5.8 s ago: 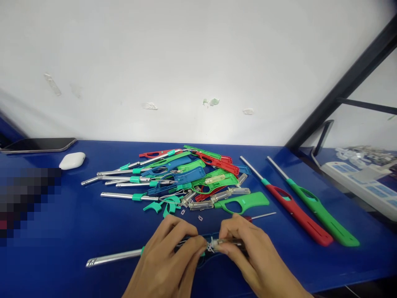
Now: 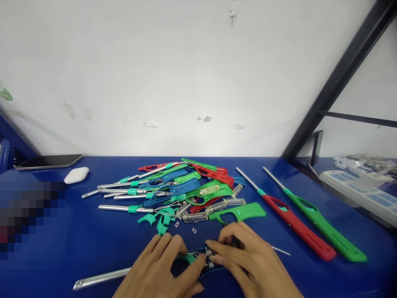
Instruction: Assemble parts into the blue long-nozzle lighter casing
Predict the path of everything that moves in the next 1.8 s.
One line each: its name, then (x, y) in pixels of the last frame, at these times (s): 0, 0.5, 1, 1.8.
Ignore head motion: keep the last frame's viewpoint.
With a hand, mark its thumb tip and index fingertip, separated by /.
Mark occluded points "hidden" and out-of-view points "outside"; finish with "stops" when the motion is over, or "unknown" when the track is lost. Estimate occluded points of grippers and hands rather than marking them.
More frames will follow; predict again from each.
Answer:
blue lighter casing with long metal nozzle: (189, 259) (191, 258) (189, 263) (172, 266)
clear fuel tank: (223, 248) (219, 252) (217, 256) (217, 256)
blue casing half: (182, 188) (182, 188) (182, 188) (179, 175)
right hand: (216, 254)/(204, 252) (215, 253)/(205, 237) (198, 199)/(188, 191) (202, 166)/(197, 168)

